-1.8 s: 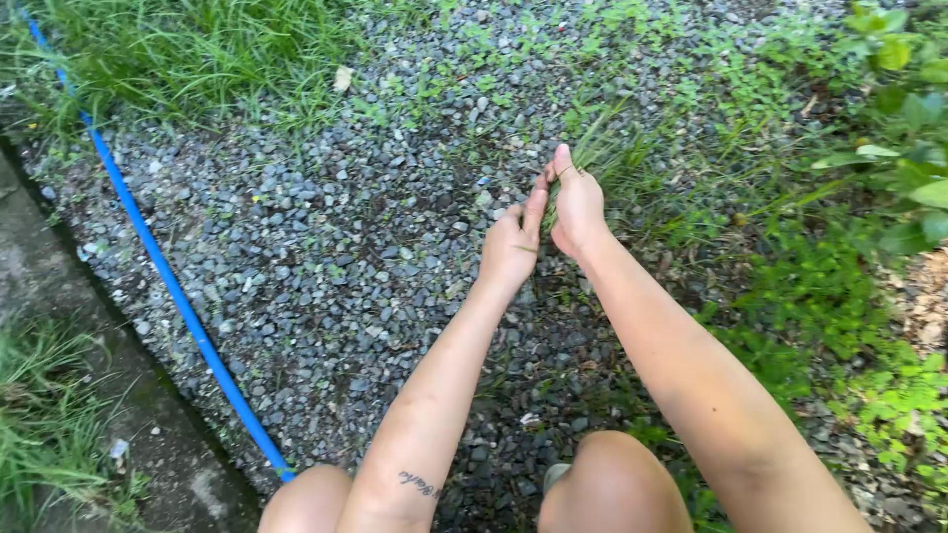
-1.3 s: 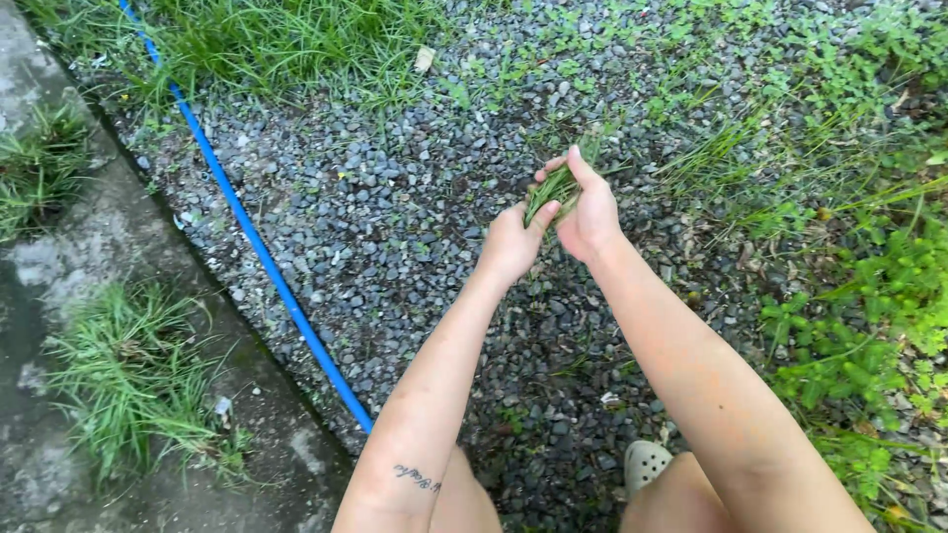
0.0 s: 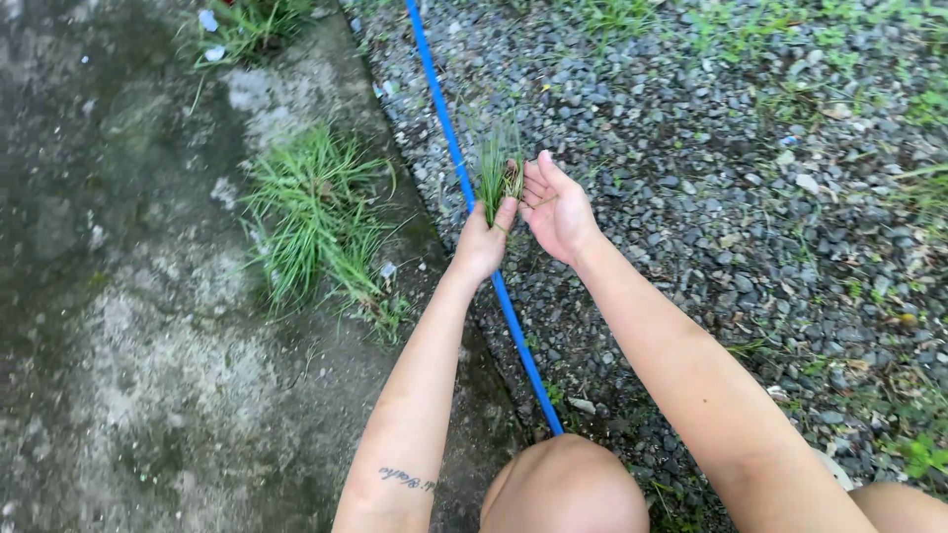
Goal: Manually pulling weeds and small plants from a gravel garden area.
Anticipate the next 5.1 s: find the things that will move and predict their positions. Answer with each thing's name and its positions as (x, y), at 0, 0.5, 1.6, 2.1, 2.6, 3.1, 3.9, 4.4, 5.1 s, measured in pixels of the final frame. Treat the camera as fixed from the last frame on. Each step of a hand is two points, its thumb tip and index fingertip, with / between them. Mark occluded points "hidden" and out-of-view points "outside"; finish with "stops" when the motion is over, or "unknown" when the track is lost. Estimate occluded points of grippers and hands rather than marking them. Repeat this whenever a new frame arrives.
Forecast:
bunch of long grass blades: (495, 178) (363, 220) (321, 270) stops
left hand: (512, 200)/(502, 198) (398, 229)/(395, 233) (421, 178)/(417, 166) (500, 164)/(502, 159) (598, 175)/(604, 169) (683, 192)/(688, 186) (762, 251)/(762, 247) (804, 310)/(815, 304) (862, 310)/(872, 306)
right hand: (548, 153)/(510, 163) (425, 186)/(416, 182) (449, 168)/(437, 166) (518, 167)/(506, 164) (608, 179)/(597, 173) (678, 213)/(673, 205) (753, 277)/(753, 268) (791, 318)/(790, 314) (837, 351)/(840, 343)

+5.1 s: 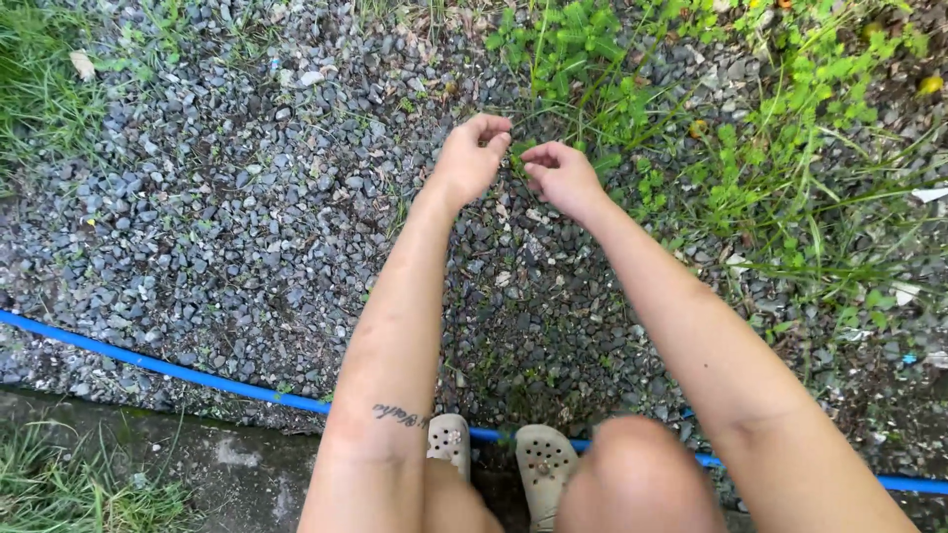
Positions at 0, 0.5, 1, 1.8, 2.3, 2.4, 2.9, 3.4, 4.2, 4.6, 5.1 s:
small leafy weed sprigs: hidden hidden (560, 133) (560, 129) (567, 133) (570, 136) (619, 128) (535, 140) (523, 164) (516, 176) (504, 176)
left hand: (505, 137)/(508, 127) (505, 130)/(508, 126) (522, 141)/(527, 137) (500, 176)/(493, 142) (492, 192)/(492, 147) (493, 191)/(492, 147) (494, 186)/(493, 148) (544, 146)/(535, 128) (516, 138)/(530, 152) (516, 148)/(525, 157) (507, 156)/(517, 157)
right hand: (527, 168)/(524, 160) (527, 148)/(529, 137) (549, 158)/(561, 135) (538, 142)/(557, 119) (548, 139)/(544, 131) (550, 141)/(545, 133) (593, 122)/(590, 116) (519, 158)/(515, 159) (557, 169)/(584, 153) (569, 168)/(579, 154) (580, 164)/(583, 169)

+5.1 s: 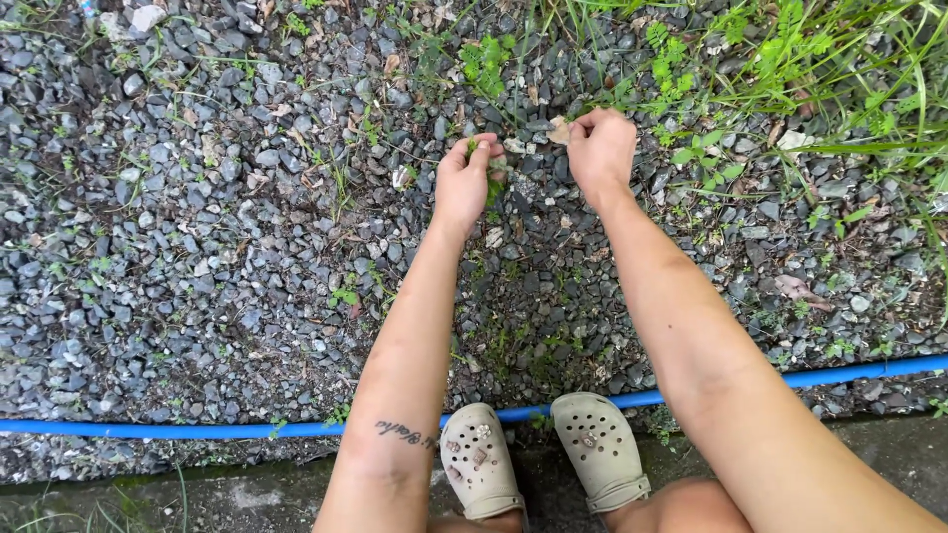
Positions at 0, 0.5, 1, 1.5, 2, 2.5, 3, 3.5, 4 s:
small leafy weed sprigs: (487, 166) (472, 154) (445, 154) (349, 152) (319, 203) (341, 243) (348, 244) (354, 245) (361, 246)
left hand: (484, 142)/(496, 137) (471, 133)/(479, 124) (429, 124)/(447, 118) (360, 135)/(367, 136) (327, 190)/(334, 190) (366, 238)/(356, 243) (370, 246)/(336, 253) (370, 252)/(365, 255) (367, 245)/(358, 247)
right hand: (573, 124)/(578, 128) (551, 95)/(555, 98) (454, 156)/(450, 145) (481, 127)/(476, 113) (417, 169)/(409, 160) (387, 186)/(380, 177) (382, 235)/(381, 226) (419, 266)/(406, 258) (423, 256)/(418, 253)

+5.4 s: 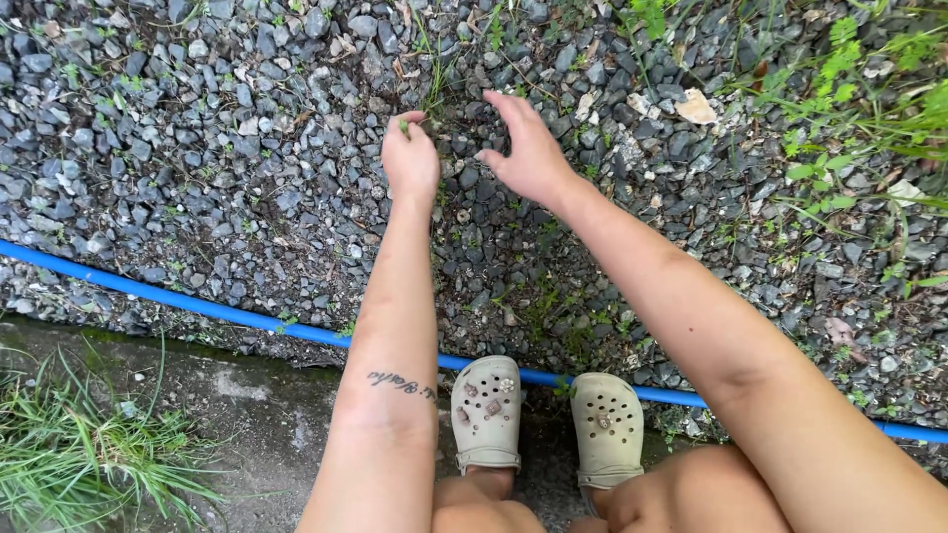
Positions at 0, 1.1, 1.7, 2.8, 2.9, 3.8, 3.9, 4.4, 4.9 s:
small leafy weed sprigs: (404, 127) (405, 132) (379, 123) (421, 99) (423, 104) (430, 99) (427, 104) (429, 121) (466, 136)
thin grass tuft: (436, 81) (436, 81) (436, 81) (442, 79) (439, 81) (457, 76) (449, 82) (454, 95) (485, 89)
left hand: (411, 122)/(417, 118) (420, 134)/(414, 132) (395, 107)/(387, 111) (448, 103)/(427, 86) (449, 110)/(430, 90) (437, 105)/(434, 97) (430, 114)/(430, 105) (443, 129)/(439, 123) (478, 108)/(491, 119)
right hand: (479, 158)/(487, 91) (510, 197)/(489, 108) (508, 198)/(486, 108) (511, 198)/(490, 107) (510, 197)/(489, 105) (514, 195)/(490, 103) (514, 195)/(491, 102) (528, 156)/(521, 134) (590, 148)/(572, 140)

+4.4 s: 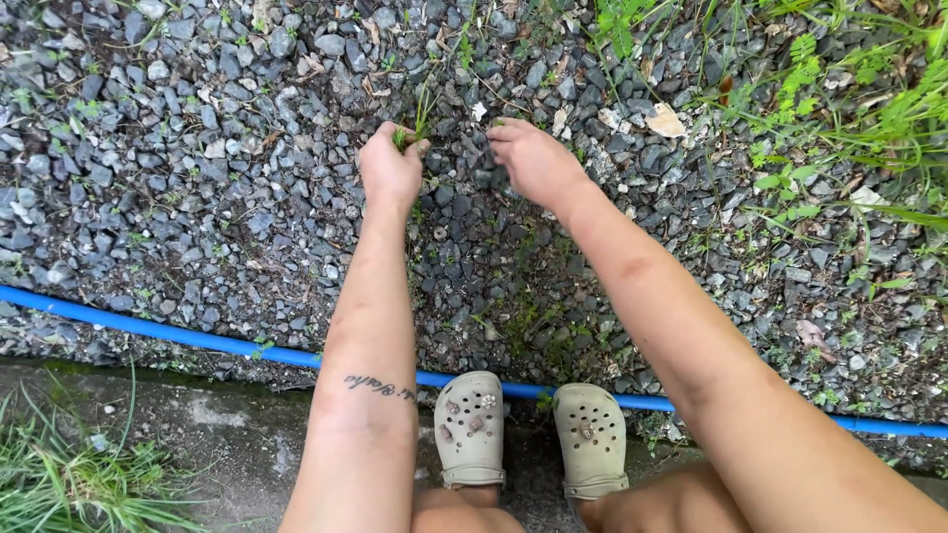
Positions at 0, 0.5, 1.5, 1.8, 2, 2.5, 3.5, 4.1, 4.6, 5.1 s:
small leafy weed sprigs: (401, 138) (438, 151) (477, 138) (496, 149) (508, 108) (514, 127) (473, 131) (456, 122) outside outside
thin grass tuft: (422, 111) (451, 102) hidden hidden hidden hidden hidden hidden hidden hidden
left hand: (415, 145)/(411, 139) (447, 123)/(461, 133) (455, 77)/(472, 98) (503, 44)/(487, 113) (459, 43)/(495, 120) (533, 103)/(532, 113) (430, 74)/(468, 97) (503, 59)/(491, 81) outside outside
right hand: (498, 167)/(490, 146) (556, 156)/(538, 149) (512, 123)/(504, 120) (511, 169)/(499, 135) (509, 183)/(501, 153) (532, 173)/(553, 115) (546, 152)/(538, 130) (628, 160)/(636, 120) (645, 122)/(653, 78) (618, 51)/(640, 6)

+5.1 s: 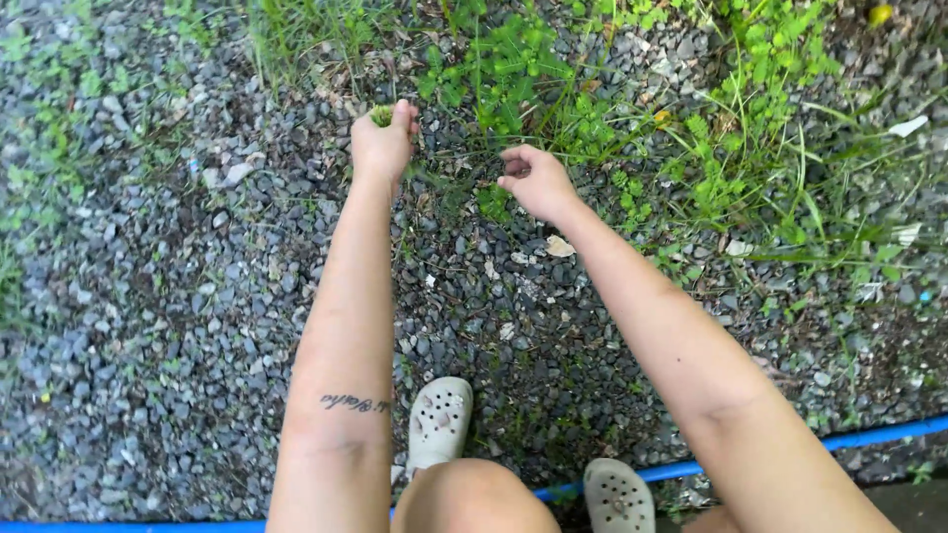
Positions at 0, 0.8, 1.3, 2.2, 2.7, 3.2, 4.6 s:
small leafy weed sprigs: (384, 117) (417, 113) (450, 112) (404, 107) (399, 129) (399, 132) (446, 154)
long-stemmed grassy weed: (551, 130) (551, 130) (551, 130) (513, 150) (498, 138) (490, 136) (489, 180)
left hand: (407, 102)/(418, 114) (437, 104)/(434, 119) (459, 117)/(454, 111) (426, 85)/(419, 84) (412, 118)/(409, 120) (411, 116)/(409, 124) (438, 155)/(454, 134)
right hand: (500, 180)/(504, 156) (475, 170)/(479, 160) (469, 160)/(478, 155) (481, 146)/(483, 140) (459, 138)/(458, 129) (446, 131)/(456, 117) (499, 152)/(516, 152)

